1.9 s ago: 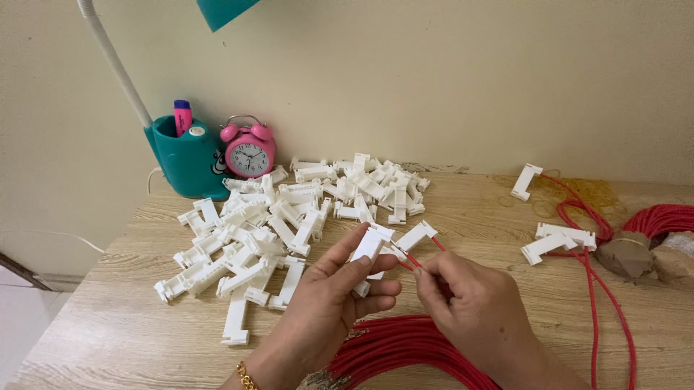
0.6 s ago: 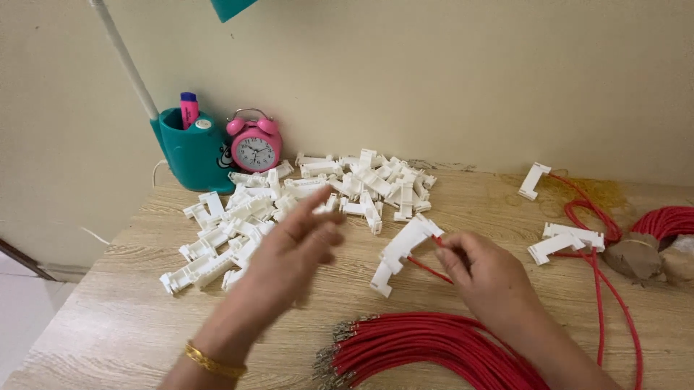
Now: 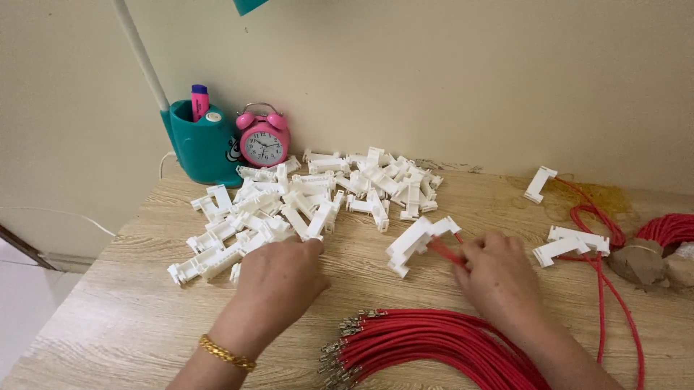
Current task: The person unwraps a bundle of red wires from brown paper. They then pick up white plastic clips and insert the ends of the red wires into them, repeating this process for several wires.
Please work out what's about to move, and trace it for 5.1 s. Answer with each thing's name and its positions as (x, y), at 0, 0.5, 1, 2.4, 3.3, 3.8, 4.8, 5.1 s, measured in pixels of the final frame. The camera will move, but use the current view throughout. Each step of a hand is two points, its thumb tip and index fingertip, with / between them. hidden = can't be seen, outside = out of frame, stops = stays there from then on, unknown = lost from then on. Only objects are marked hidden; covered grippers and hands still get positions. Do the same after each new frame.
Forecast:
white plastic clip: (409, 241) (538, 194) (540, 215) (445, 232) stops
white plastic clip: (440, 227) (528, 208) (523, 225) (484, 225) stops
white plastic clip: hidden hidden hidden (360, 259) (368, 255) (378, 252) stops
red wire with metal terminal: (450, 256) (593, 326) (589, 327) (490, 261) stops
red wire with metal terminal: (460, 239) (529, 283) (603, 329) (538, 291) stops
red wire with metal terminal: hidden hidden hidden (409, 264) (416, 265) (412, 276) (455, 276) (456, 276)
left hand: (329, 283)/(310, 264) (296, 274)/(310, 269) (297, 273)/(309, 267) (362, 258)/(365, 221) (363, 280)/(382, 245) (394, 272)/(398, 277) (391, 275)/(382, 221) (386, 278)/(382, 215)
right hand: (452, 268)/(462, 258) (567, 236)/(580, 236) (557, 278)/(601, 260) (415, 270)/(407, 273) (423, 271)/(418, 284) (416, 279)/(409, 292) (433, 270)/(430, 270) (435, 268)/(433, 271)

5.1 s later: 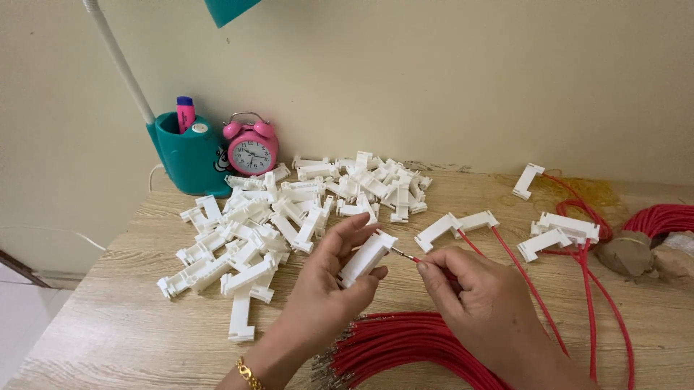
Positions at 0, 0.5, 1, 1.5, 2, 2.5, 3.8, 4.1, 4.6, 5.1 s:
white plastic clip: (367, 258) (372, 260) (379, 265) (386, 268) (387, 268) (449, 224) (484, 217) stops
red wire with metal terminal: (445, 275) (441, 278) (420, 268) (418, 264) (418, 269) (494, 222) (528, 282) stops
red wire with metal terminal: hidden hidden hidden hidden hidden hidden (382, 323) (385, 297) (400, 262) (383, 262)
left hand: (377, 281)/(371, 218) (378, 283)/(367, 217) (385, 289)/(375, 222) (390, 293)/(388, 230) (391, 292)/(395, 238) (373, 274)/(356, 223) (305, 262)/(313, 252) (312, 240)/(308, 241) (365, 255)/(375, 245) (362, 251)/(373, 249)
right hand: (425, 268)/(423, 271) (425, 269)/(427, 274) (425, 272)/(427, 278) (422, 271)/(424, 270) (426, 280)/(425, 273) (488, 232)/(492, 223) (389, 319)/(404, 324) (397, 299)/(405, 309) (416, 270)/(424, 292) (384, 274)/(382, 275)

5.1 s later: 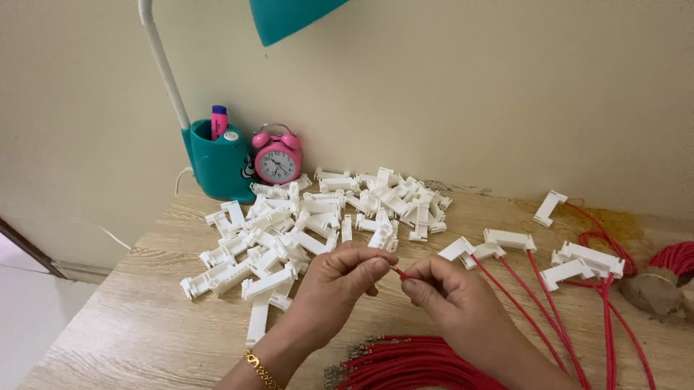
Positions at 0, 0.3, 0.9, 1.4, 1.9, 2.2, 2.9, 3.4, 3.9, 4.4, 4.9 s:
white plastic clip: hidden (387, 247) (381, 260) (372, 262) (362, 247) (367, 250) (380, 263) (382, 265) stops
red wire with metal terminal: (404, 275) (401, 286) (425, 266) (418, 278) (403, 293) (414, 279) (424, 276) (424, 282) stops
left hand: (386, 263)/(396, 262) (382, 264)/(395, 275) (385, 271)/(371, 223) (375, 263)/(366, 239) (373, 253)/(353, 220) (367, 248)/(356, 243) (383, 264)/(383, 240) (385, 269)/(386, 245) stops
right hand: (405, 287)/(403, 288) (407, 295)/(404, 306) (432, 275)/(426, 289) (424, 286)/(416, 293) (410, 302)/(410, 314) (421, 289)/(422, 303) (429, 285)/(430, 294) (432, 288)/(432, 298) (431, 288)/(433, 297) (435, 288)/(439, 299) (434, 289)/(438, 303)

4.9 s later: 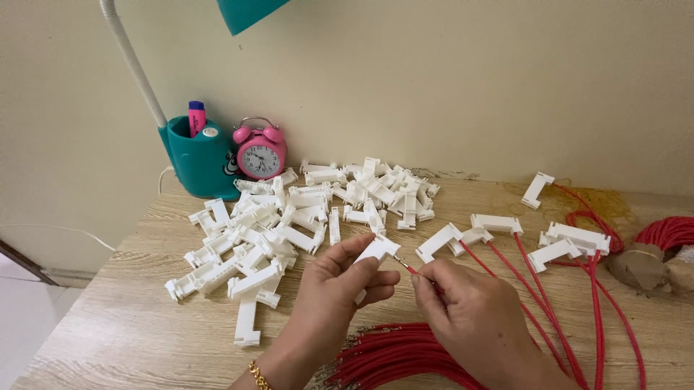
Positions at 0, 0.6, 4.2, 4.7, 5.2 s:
white plastic clip: (374, 257) (374, 257) (500, 217) stops
white plastic clip: (246, 321) (246, 321) (246, 321) (242, 312) (205, 301)
red wire with metal terminal: (416, 273) (420, 271) (541, 282) stops
red wire with metal terminal: hidden hidden (371, 338) (368, 337) (371, 317)
left hand: (376, 260)/(374, 238) (376, 259)/(376, 235) (269, 389)/(264, 341) (251, 333)/(235, 289) (173, 334)/(185, 286)
right hand: (423, 280)/(428, 294) (428, 278)/(433, 294) (378, 345)/(378, 344) (369, 349)/(382, 345) (376, 320)/(384, 324)

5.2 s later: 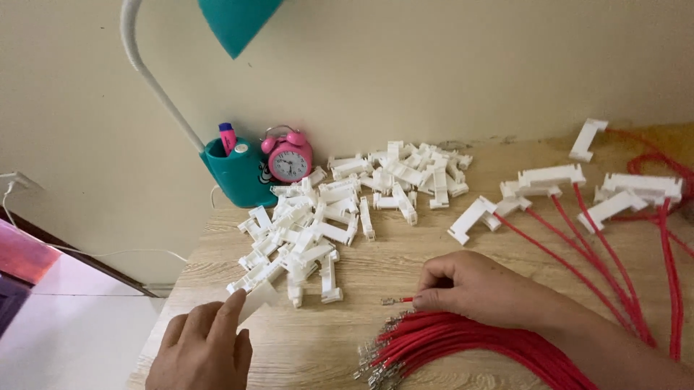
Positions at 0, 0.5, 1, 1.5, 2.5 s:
white plastic clip: (256, 301) (388, 252) (380, 256) stops
red wire with metal terminal: (410, 300) (435, 245) (432, 260) (429, 265) (430, 259)
left hand: (237, 331)/(239, 290) (388, 275)/(387, 242) (376, 275)/(375, 250) (371, 271)/(376, 252) (374, 274)/(372, 247)
right hand: (415, 302)/(424, 305) (440, 249)/(448, 263) (442, 269)/(449, 275) (436, 262)/(447, 276) (440, 265)/(452, 285)

